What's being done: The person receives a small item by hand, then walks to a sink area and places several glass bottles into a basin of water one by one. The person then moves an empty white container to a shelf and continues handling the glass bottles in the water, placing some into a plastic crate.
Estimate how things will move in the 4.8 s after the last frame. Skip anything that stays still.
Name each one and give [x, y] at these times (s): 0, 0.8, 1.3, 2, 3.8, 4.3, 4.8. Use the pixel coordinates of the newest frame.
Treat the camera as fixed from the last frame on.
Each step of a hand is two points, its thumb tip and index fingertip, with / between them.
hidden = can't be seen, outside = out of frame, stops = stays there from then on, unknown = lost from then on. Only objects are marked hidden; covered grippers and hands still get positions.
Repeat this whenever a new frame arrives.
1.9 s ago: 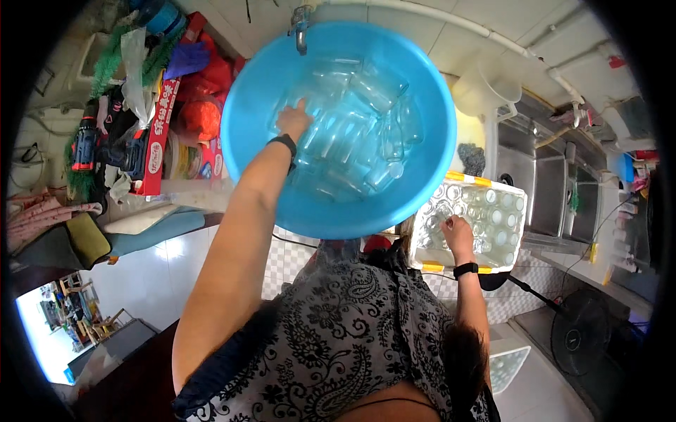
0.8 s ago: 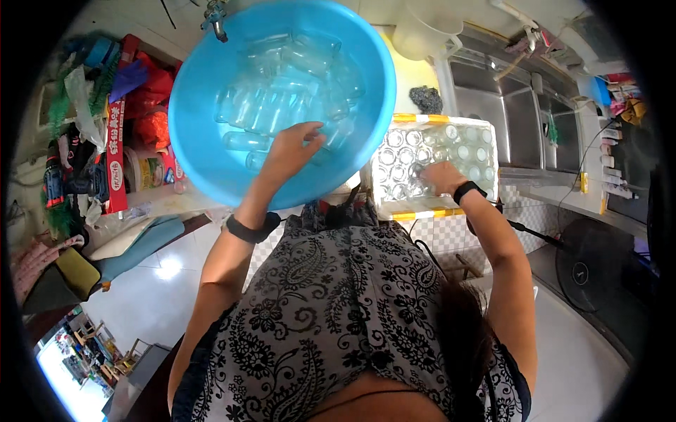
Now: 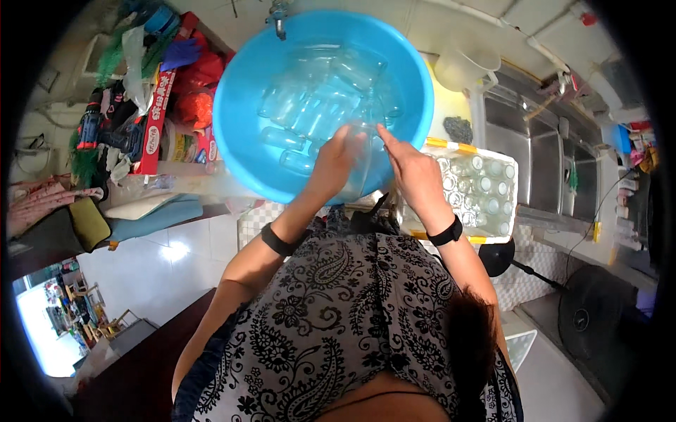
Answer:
clear glass bottle: [358, 160] [345, 169] [223, 175] [213, 183] [280, 101] stops
small metal blade tool: [378, 130] [363, 128] [436, 117] [408, 148] [418, 161] [419, 166] [426, 175]
left hand: [362, 136]/[364, 134] [352, 138]/[356, 145] [218, 153]/[209, 154] [211, 163]/[218, 166] [296, 108]/[279, 101] [294, 103]/[290, 98] [288, 111]/[278, 103]
right hand: [394, 155]/[383, 129] [380, 150]/[368, 123] [439, 124]/[438, 108] [411, 156]/[409, 140] [422, 170]/[421, 159] [422, 174]/[423, 162] [427, 184]/[428, 172]

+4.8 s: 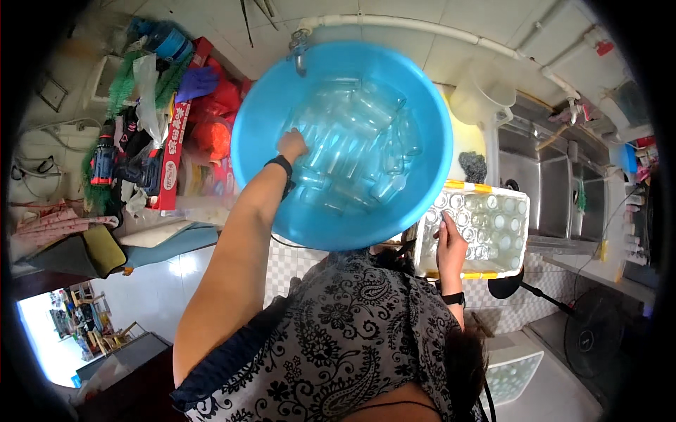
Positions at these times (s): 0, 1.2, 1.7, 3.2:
clear glass bottle: [297, 137] [215, 199] [219, 221] [313, 97]
small metal blade tool: [443, 216] [441, 198] [440, 205] hidden
left hand: [306, 144]/[294, 135] [205, 181]/[210, 179] [225, 198]/[235, 204] [326, 90]/[307, 84]
right hand: [444, 225]/[445, 213] [443, 204]/[442, 193] [442, 212]/[441, 200] [301, 58]/[313, 57]

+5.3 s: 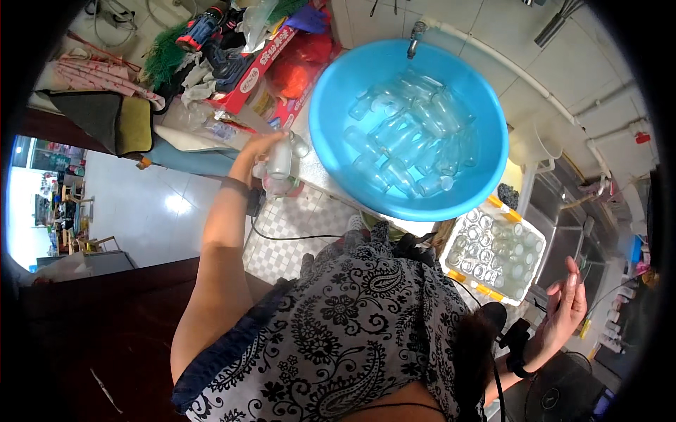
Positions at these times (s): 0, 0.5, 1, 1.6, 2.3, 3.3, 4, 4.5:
clear glass bottle: [280, 157] [286, 151] [359, 99] [375, 108] hidden hidden hidden hidden
clear glass bottle: hidden hidden hidden hidden [474, 250] [424, 176] [387, 170] [365, 105]
small metal blade tool: hidden hidden [532, 271] [492, 273] hidden [455, 152] [529, 176] [522, 264]
left hand: [288, 133]/[283, 139] [288, 127]/[292, 137] [373, 85]/[362, 78] [383, 114]/[372, 108] [433, 178]/[435, 167] [434, 184]/[425, 147] [406, 172]/[392, 152] [376, 108]/[369, 88]
right hand: [572, 278]/[566, 268] [563, 293]/[558, 283] [532, 274]/[534, 265] [490, 277]/[490, 275] [473, 232]/[473, 245] [454, 177]/[461, 148] [529, 185]/[529, 176] [519, 260]/[524, 258]

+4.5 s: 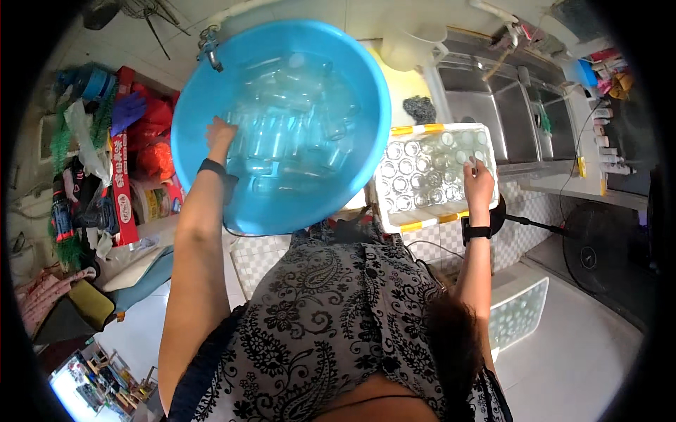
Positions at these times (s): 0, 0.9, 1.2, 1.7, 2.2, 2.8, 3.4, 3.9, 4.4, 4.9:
clear glass bottle: hidden [399, 143] [317, 165] [303, 177] [241, 130] hidden hidden hidden hidden hidden
clear glass bottle: hidden hidden hidden hidden hidden [467, 147] [466, 138] [326, 159] [311, 178] [275, 145]
small metal blade tool: [473, 166] [385, 144] [332, 136] [331, 143] hidden hidden hidden [335, 131] [323, 148] [388, 107]
left hand: [240, 126]/[222, 113] [367, 188]/[362, 118] [334, 172]/[306, 135] [319, 183]/[298, 158] [262, 136]/[242, 126] [295, 138]/[285, 122] [347, 152]/[343, 129] [340, 153]/[317, 131] [324, 172]/[306, 153] [290, 147]/[269, 137]
right hand: [467, 164]/[472, 158] [425, 146]/[437, 122] [349, 157]/[333, 130] [345, 149]/[335, 136] [466, 149]/[479, 146] [462, 147]/[475, 146] [469, 136]/[484, 127] [358, 155]/[339, 129] [342, 161]/[325, 144] [396, 114]/[388, 102]

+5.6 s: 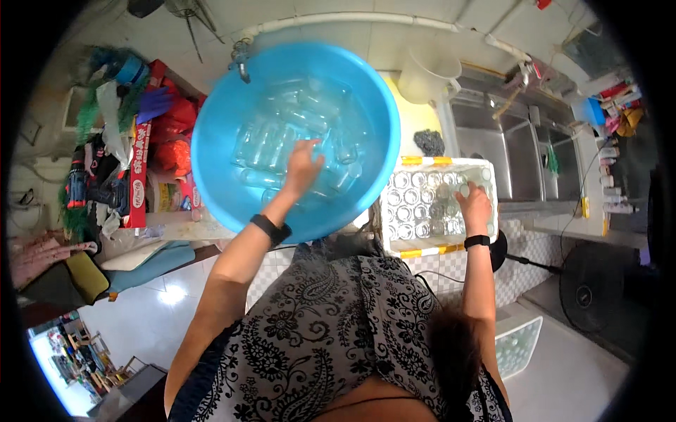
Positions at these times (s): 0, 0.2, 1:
clear glass bottle: [463, 193] [459, 191] [322, 190]
left hand: [323, 158]/[318, 140] [354, 169]/[352, 147] [334, 184]/[320, 161]
right hand: [458, 195]/[471, 185] [458, 192]/[467, 179] [356, 179]/[337, 153]

